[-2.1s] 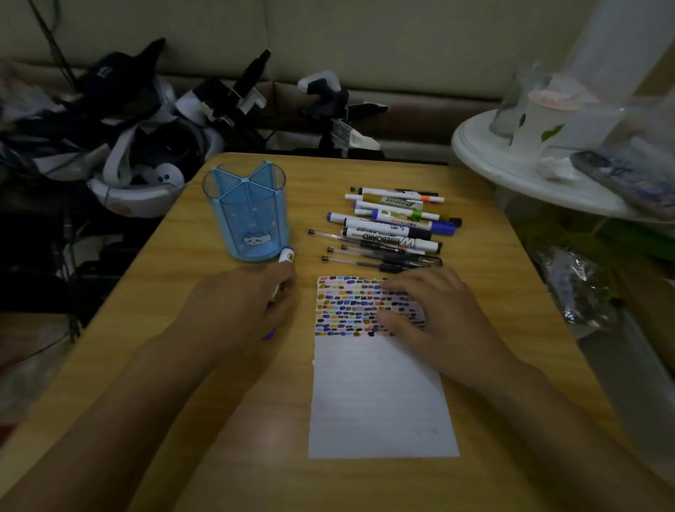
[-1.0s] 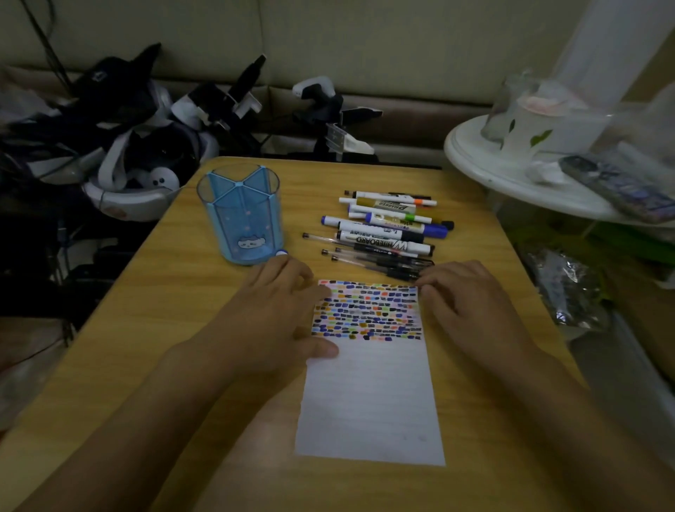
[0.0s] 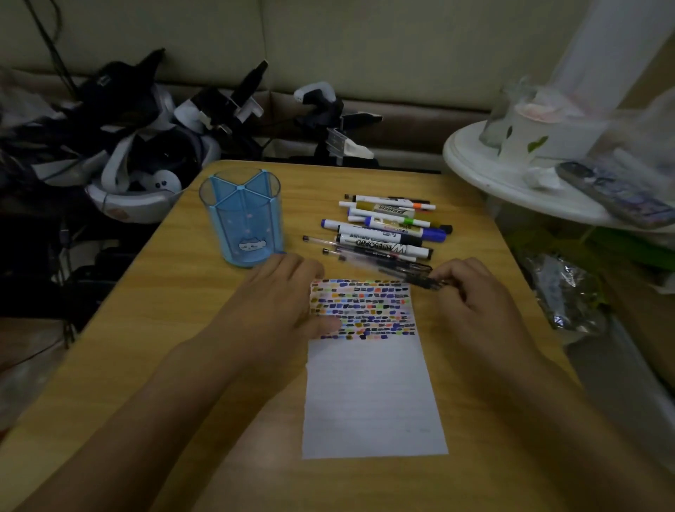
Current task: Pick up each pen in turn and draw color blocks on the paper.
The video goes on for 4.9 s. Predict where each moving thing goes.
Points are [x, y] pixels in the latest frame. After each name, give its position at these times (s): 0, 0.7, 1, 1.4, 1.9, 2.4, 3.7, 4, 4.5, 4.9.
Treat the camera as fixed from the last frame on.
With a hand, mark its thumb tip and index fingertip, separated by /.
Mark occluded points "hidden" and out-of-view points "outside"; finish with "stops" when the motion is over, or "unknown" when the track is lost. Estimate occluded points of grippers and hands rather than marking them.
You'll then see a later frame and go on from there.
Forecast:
clear gel pen with black grip: [393, 272] [385, 296] [421, 298] [420, 306] [415, 317] [439, 308] [454, 312] stops
left hand: [346, 318]/[332, 268] [356, 284]/[355, 240] [375, 312]/[378, 289] [372, 313]/[378, 317] [384, 318]/[376, 329] [380, 332]/[381, 289] [351, 369]/[352, 299] [351, 369]/[355, 292] stops
right hand: [439, 282]/[424, 279] [389, 300]/[378, 289] [391, 298]/[377, 300] [399, 290]/[391, 308] [393, 297]/[376, 331] [428, 290]/[396, 311] [402, 328]/[402, 329] stops

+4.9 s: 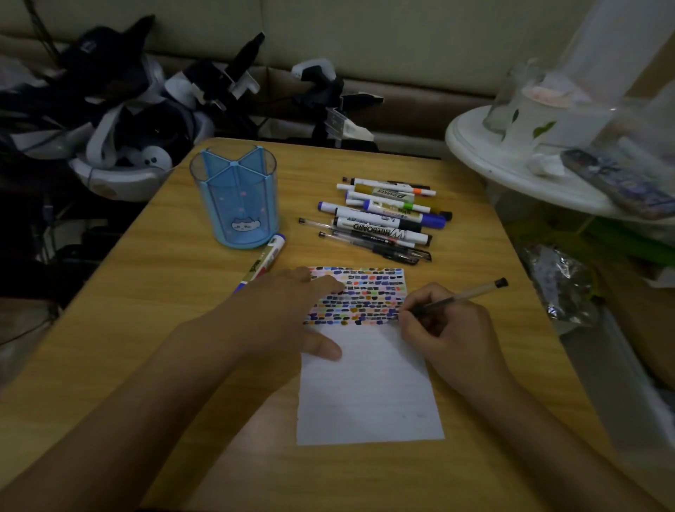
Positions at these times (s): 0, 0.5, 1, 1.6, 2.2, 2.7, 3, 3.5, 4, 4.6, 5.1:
left hand: [347, 355]/[353, 278] [346, 355]/[353, 279] [346, 356]/[352, 279] [346, 353]/[352, 279] [347, 354]/[352, 279] [347, 354]/[352, 279] [347, 355]/[352, 279] [347, 355]/[352, 280] [347, 354]/[352, 280] [345, 355]/[352, 279] [318, 270]/[337, 274]
right hand: [398, 315]/[397, 314] [397, 317]/[400, 316] [398, 316]/[398, 315] [397, 318]/[396, 316] [397, 316]/[397, 313] [397, 317]/[397, 314] [397, 316]/[397, 316] [396, 319]/[397, 316] [396, 319]/[395, 316] [402, 306]/[400, 299] [400, 291]/[399, 279]

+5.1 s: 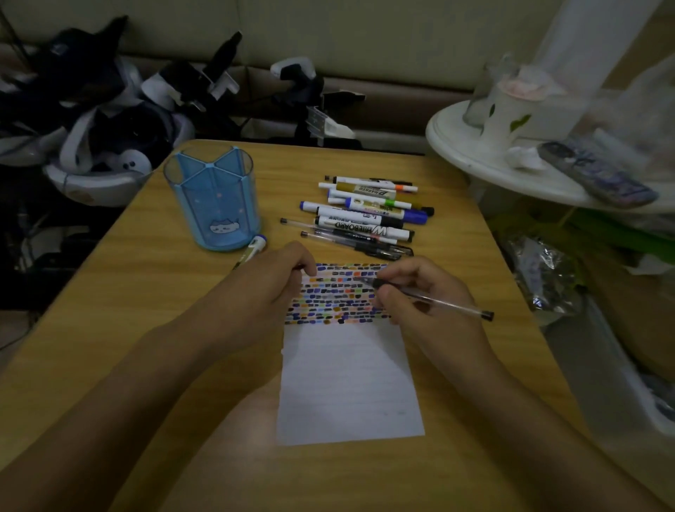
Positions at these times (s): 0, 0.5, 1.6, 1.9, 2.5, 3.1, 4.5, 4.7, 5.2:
clear gel pen with black grip: [426, 299] [417, 278] [351, 277] [347, 284] [331, 287] [300, 283] hidden [251, 272] [251, 272]
clear gel pen with black grip: [350, 246] [350, 246] [350, 246] [350, 246] [350, 246] [350, 246] [364, 258] [393, 218] [388, 255]
left hand: [298, 270]/[317, 274] [329, 301]/[343, 283] [312, 279]/[322, 273] [336, 286]/[335, 280] [316, 282]/[310, 292] [302, 295]/[323, 267] [330, 330]/[326, 289] [331, 335]/[332, 283] [360, 306]/[366, 283]
right hand: [379, 287]/[377, 276] [372, 283]/[372, 281] [374, 275]/[370, 276] [366, 285]/[362, 283] [353, 283]/[350, 292] [358, 261]/[354, 241] [399, 270]/[393, 257] [403, 262]/[405, 248] [358, 302]/[364, 292]

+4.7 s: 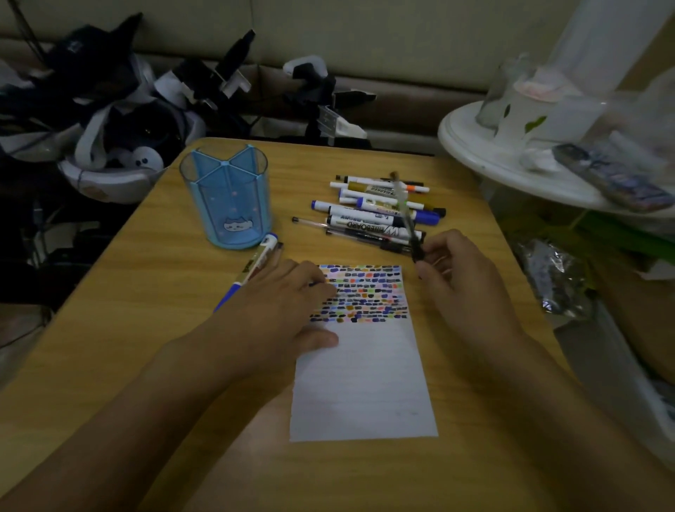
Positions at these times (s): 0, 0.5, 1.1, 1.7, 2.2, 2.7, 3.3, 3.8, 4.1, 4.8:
clear gel pen with black grip: [407, 219] [403, 256] [430, 303] [415, 304] [421, 305] [454, 297] [449, 289] [453, 286] [448, 288] [445, 291]
left hand: [345, 335]/[345, 283] [375, 306]/[380, 284] [366, 306]/[377, 301] [378, 305]/[370, 306] [386, 308]/[376, 313] [359, 337]/[359, 272] [352, 350]/[349, 275] stops
right hand: [416, 263]/[419, 249] [372, 303]/[378, 292] [380, 281]/[376, 294] [365, 288]/[368, 309] [377, 292]/[376, 313] [411, 282]/[394, 281] [399, 297]/[397, 287] [399, 303]/[397, 304] [395, 306]/[395, 306] [392, 310]/[392, 308]

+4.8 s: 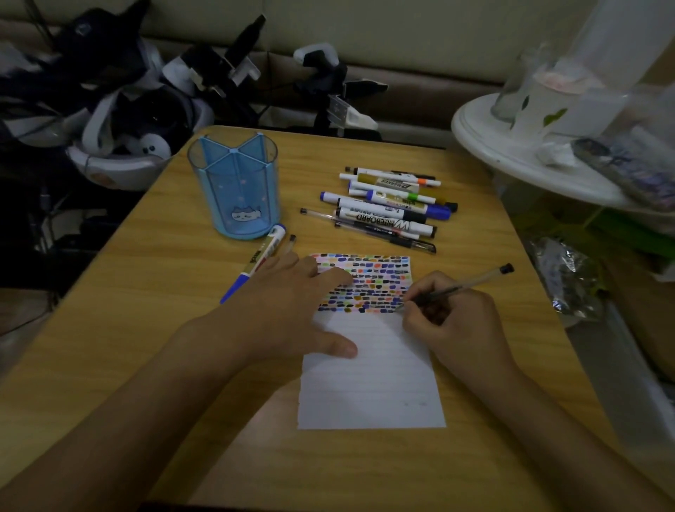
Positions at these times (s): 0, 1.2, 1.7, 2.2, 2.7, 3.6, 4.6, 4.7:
clear gel pen with black grip: [458, 287] [458, 288] [458, 288] [458, 287] [456, 289] [457, 289] [474, 268] [469, 269]
left hand: [362, 348]/[359, 270] [362, 347]/[359, 270] [362, 348]/[360, 270] [362, 348]/[358, 271] [362, 347]/[359, 270] [362, 346]/[360, 269] [340, 272]/[354, 261] [343, 273]/[359, 264]
right hand: [402, 305]/[403, 302] [402, 304]/[403, 302] [400, 304]/[403, 300] [402, 304]/[404, 302] [401, 306]/[403, 302] [403, 307]/[406, 305] [421, 270]/[420, 273] [421, 270]/[417, 274]

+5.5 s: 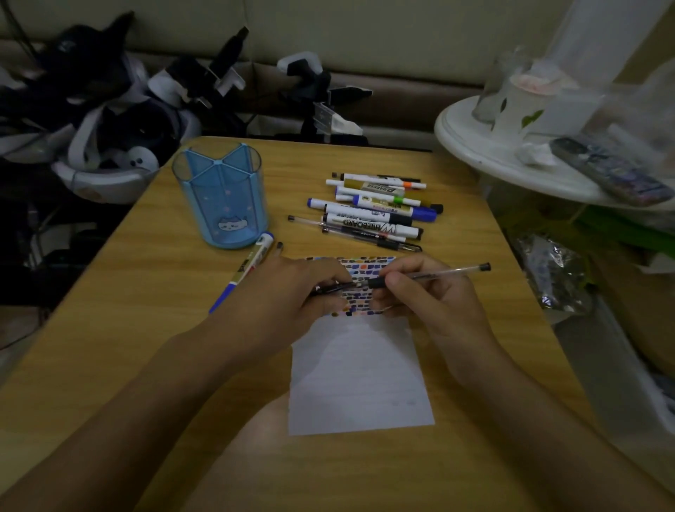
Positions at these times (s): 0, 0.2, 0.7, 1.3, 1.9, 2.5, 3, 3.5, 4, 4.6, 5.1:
clear gel pen with black grip: [420, 276] [399, 282] [368, 271] [356, 284] [337, 285] [267, 251] [283, 258] stops
clear gel pen with black grip: [371, 240] [371, 240] [371, 240] [371, 240] [371, 240] [371, 240] [383, 251] [424, 205] [413, 252] [419, 276] [414, 281]
left hand: [346, 299]/[355, 283] [350, 301]/[361, 290] [325, 279]/[339, 270] [334, 281]/[329, 285] [331, 300]/[334, 285] [287, 279]/[283, 287] [289, 281]/[282, 283] [294, 281]/[287, 280] [347, 272]/[360, 259] [380, 286]/[382, 288] [381, 282]/[377, 292]
right hand: [388, 279]/[382, 274] [376, 288]/[373, 279] [395, 267]/[386, 264] [376, 285]/[367, 281] [362, 280]/[356, 270] [380, 270]/[375, 240] [401, 258]/[393, 241] [420, 222]/[422, 210] [380, 262]/[384, 259] [385, 257]/[371, 283] [381, 261]/[365, 290]

